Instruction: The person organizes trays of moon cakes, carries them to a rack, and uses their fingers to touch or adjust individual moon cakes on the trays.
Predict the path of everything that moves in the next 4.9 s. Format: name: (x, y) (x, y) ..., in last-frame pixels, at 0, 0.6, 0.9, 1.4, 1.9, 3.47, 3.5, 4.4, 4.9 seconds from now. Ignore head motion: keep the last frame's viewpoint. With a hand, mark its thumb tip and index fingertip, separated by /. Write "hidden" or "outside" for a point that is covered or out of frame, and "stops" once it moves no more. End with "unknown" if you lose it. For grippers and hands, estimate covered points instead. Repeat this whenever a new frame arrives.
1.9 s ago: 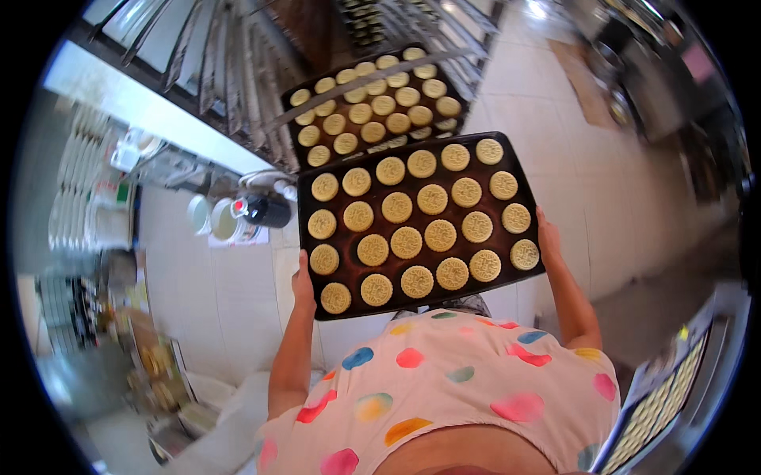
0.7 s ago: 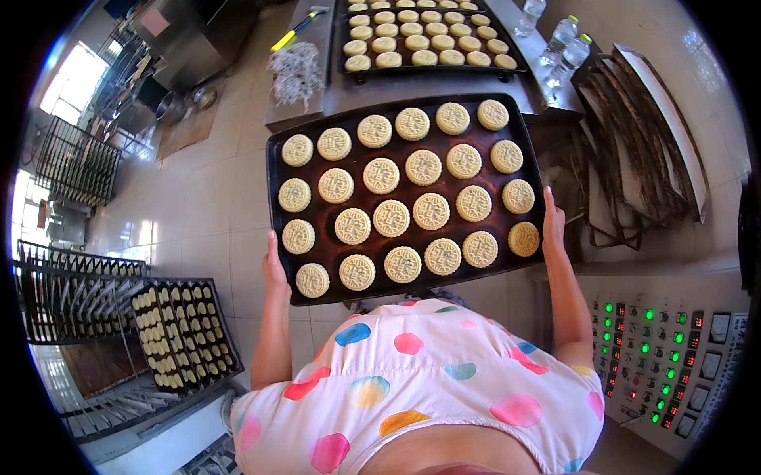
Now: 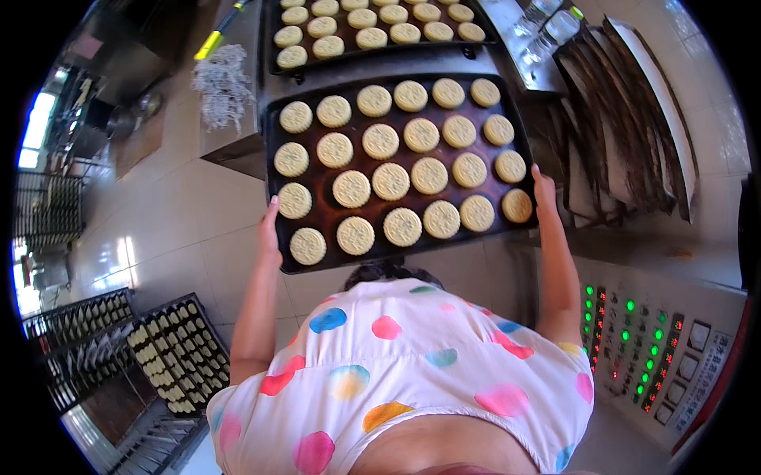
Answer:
black baking tray of moon cakes: (402, 160) (398, 140) (402, 137) (401, 137) (401, 136) (402, 137) (403, 136) (401, 135) (393, 131)
round moon cake: (477, 213) (469, 186) (475, 183) (475, 183) (472, 183) (474, 186) (474, 186) (480, 181) (470, 178)
round moon cake: (351, 189) (343, 174) (346, 172) (352, 167) (352, 167) (346, 172) (345, 172) (346, 168) (341, 161)
round moon cake: (429, 175) (418, 156) (423, 152) (426, 151) (426, 151) (426, 151) (426, 151) (427, 150) (419, 145)
left hand: (272, 201)/(285, 198) (272, 217)/(287, 212) (268, 221)/(282, 218) (275, 214)/(292, 211) (278, 213)/(296, 208) (282, 214)/(301, 209) (281, 214)/(300, 209) (276, 213)/(291, 211) (277, 200)/(292, 196)
right hand: (530, 163)/(527, 174) (519, 144)/(517, 149) (523, 161)/(527, 149) (471, 199)/(477, 164) (469, 197)/(464, 169) (342, 184)/(336, 159) (343, 184)/(338, 158) (539, 159)/(528, 162) (523, 154)/(518, 161)

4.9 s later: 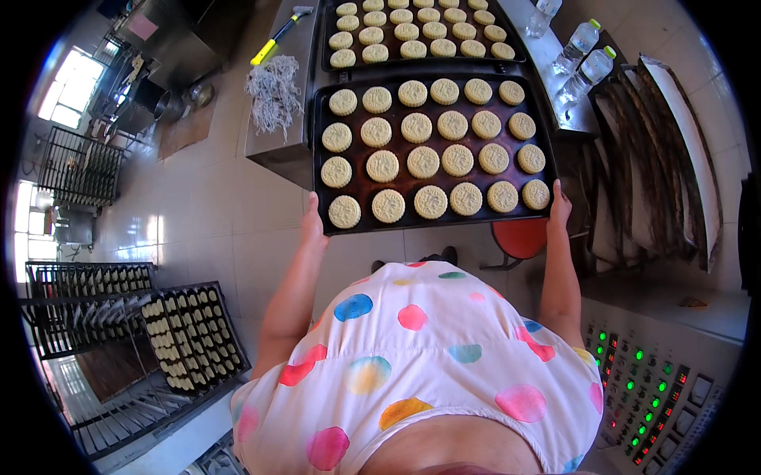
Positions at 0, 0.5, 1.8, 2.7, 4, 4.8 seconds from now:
black baking tray of moon cakes: (435, 144) (436, 136) (438, 135) (435, 127) (434, 120) (436, 119)
round moon cake: (503, 196) (497, 191) (500, 189) (495, 177) stops
round moon cake: (382, 166) (382, 157) (388, 156) (384, 145) (382, 139) (385, 137)
round moon cake: (458, 159) (455, 154) (459, 152) (454, 142) (453, 135) (455, 134)
left hand: (315, 193)/(330, 192) (316, 183)/(329, 185) (322, 181)/(329, 192) (320, 170)/(324, 177) (317, 164)/(321, 172) (319, 163)/(321, 170)
right hand: (558, 181)/(554, 189) (549, 177)/(545, 183) (552, 175)/(545, 180) (550, 166)/(545, 167) (547, 157)/(545, 161) (479, 144)/(492, 118)

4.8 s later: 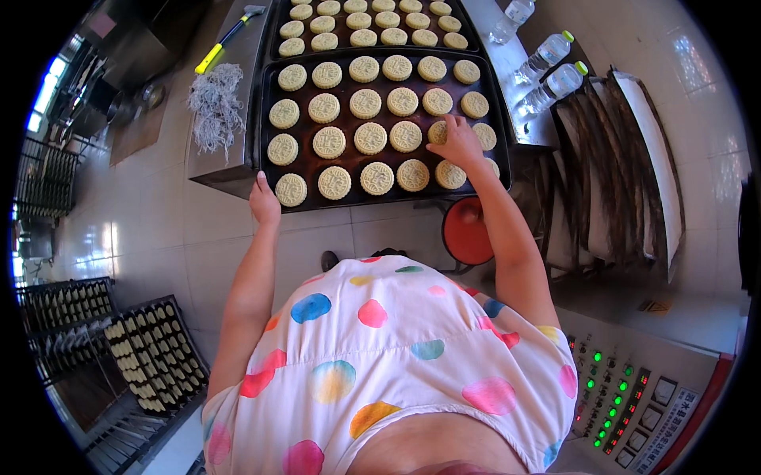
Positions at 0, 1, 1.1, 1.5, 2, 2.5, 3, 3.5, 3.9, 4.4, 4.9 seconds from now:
black baking tray of moon cakes: (385, 119) (387, 118) (387, 119) (387, 121) (387, 119) (388, 118) (382, 105) stops
round moon cake: (451, 173) (451, 173) (451, 173) (451, 173) (451, 173) (453, 174) (448, 157) stops
round moon cake: (329, 142) (329, 142) (329, 142) (329, 142) (329, 142) (332, 140) (327, 129) stops
round moon cake: (405, 135) (405, 136) (404, 137) (406, 135) (409, 136) (412, 135) (407, 120) stops
right hand: (432, 146)/(447, 117) (413, 146)/(420, 118) (402, 150)/(408, 119) (400, 150)/(399, 123) (457, 136)/(463, 126) (511, 161)/(506, 169) (506, 145)/(502, 158) stops

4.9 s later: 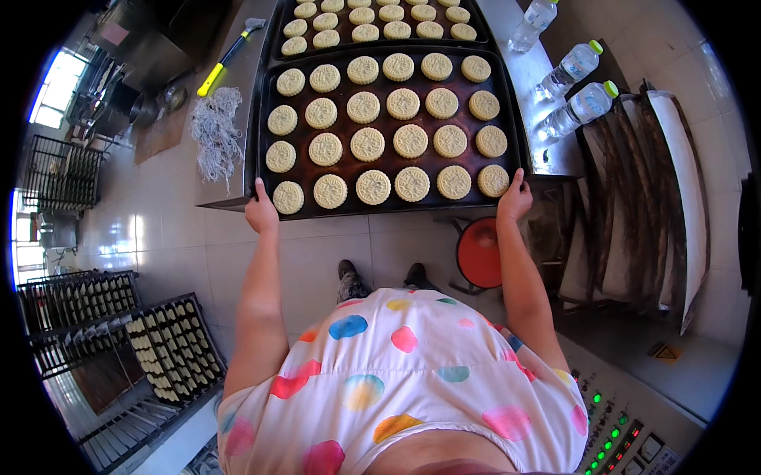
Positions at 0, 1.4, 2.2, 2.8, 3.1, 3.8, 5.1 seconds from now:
black baking tray of moon cakes: (386, 123) (371, 118) (387, 104) (387, 96) (385, 92) (384, 86) (86, 364)
round moon cake: (454, 182) (455, 180) (459, 156) (458, 144) (457, 138) (454, 132) (409, 133)
round moon cake: (326, 148) (331, 149) (327, 130) (328, 118) (327, 115) (327, 109) (326, 104)
round moon cake: (410, 141) (413, 140) (412, 117) (412, 107) (410, 102) (407, 97) (395, 101)
left hand: (260, 179)/(263, 196) (264, 183)/(277, 198) (255, 176)/(273, 179) (257, 164)/(272, 169) (257, 162)/(274, 165) (270, 172)/(290, 178) (299, 292)/(300, 293)
right hand: (520, 168)/(519, 181) (524, 169)/(523, 181) (501, 176)/(498, 178) (498, 165)/(495, 165) (496, 160)/(494, 160) (496, 152)/(485, 159) (337, 217)/(337, 221)

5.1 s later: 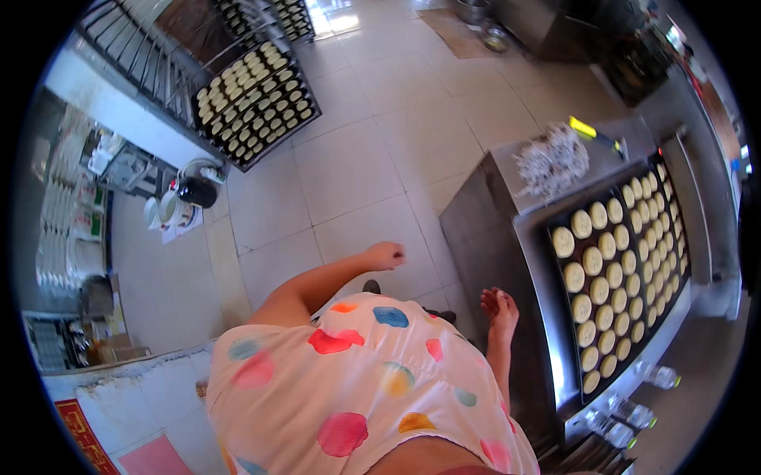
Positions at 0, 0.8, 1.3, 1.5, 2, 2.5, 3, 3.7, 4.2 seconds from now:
black baking tray of moon cakes: (241, 83) (241, 83) (241, 83) (241, 83) (239, 84) (244, 92) (248, 98) (267, 124) (311, 143)
round moon cake: hidden (235, 64) (235, 64) (235, 64) (235, 64) (236, 69) (241, 75) (265, 93) (336, 96)
round moon cake: hidden (229, 79) (229, 79) (229, 79) (229, 79) (231, 86) (235, 92) (253, 115) (301, 121)
round moon cake: hidden (202, 101) (202, 101) (202, 101) (202, 101) (204, 109) (206, 121) (216, 136) (252, 113)
left hand: (404, 261)/(400, 260) (278, 201)/(282, 206) (225, 185)/(231, 189) (219, 155)/(223, 158) (215, 130)/(216, 134) (219, 142)/(220, 144) (199, 146)/(209, 157) (200, 162)/(211, 178) (220, 137)/(232, 148)
right hand: (501, 292)/(495, 290) (359, 141)/(358, 147) (293, 92)/(292, 97) (294, 92)/(293, 97) (285, 79)/(286, 80) (296, 87)/(298, 88) (306, 64)/(311, 74) (348, 103)/(358, 124) (411, 197)/(409, 222)

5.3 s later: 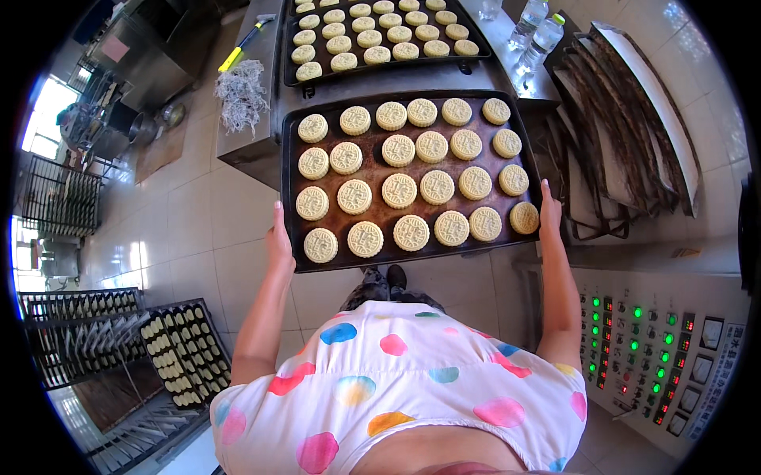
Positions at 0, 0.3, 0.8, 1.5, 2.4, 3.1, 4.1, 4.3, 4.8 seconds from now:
black baking tray of moon cakes: (413, 167) (407, 144) (409, 147) (407, 152) hidden (409, 151) (410, 147) (407, 145) (405, 143)
round moon cake: (421, 113) (418, 97) (412, 92) stops
round moon cake: (398, 150) (396, 132) (392, 127) (392, 127) (392, 127) (392, 127) (383, 128) stops
round moon cake: (313, 163) (316, 144) stops
left hand: (277, 206)/(290, 209) (284, 196)/(303, 197) (287, 203)/(302, 209) (285, 208)/(298, 214) unknown
right hand: (545, 181)/(540, 199) (534, 165)/(532, 178) (503, 112)/(509, 103) (443, 103)/(434, 80) (410, 105)/(405, 79) (406, 99)/(405, 77) (384, 141)/(378, 119) (373, 138)/(368, 115) (309, 159)/(311, 136)

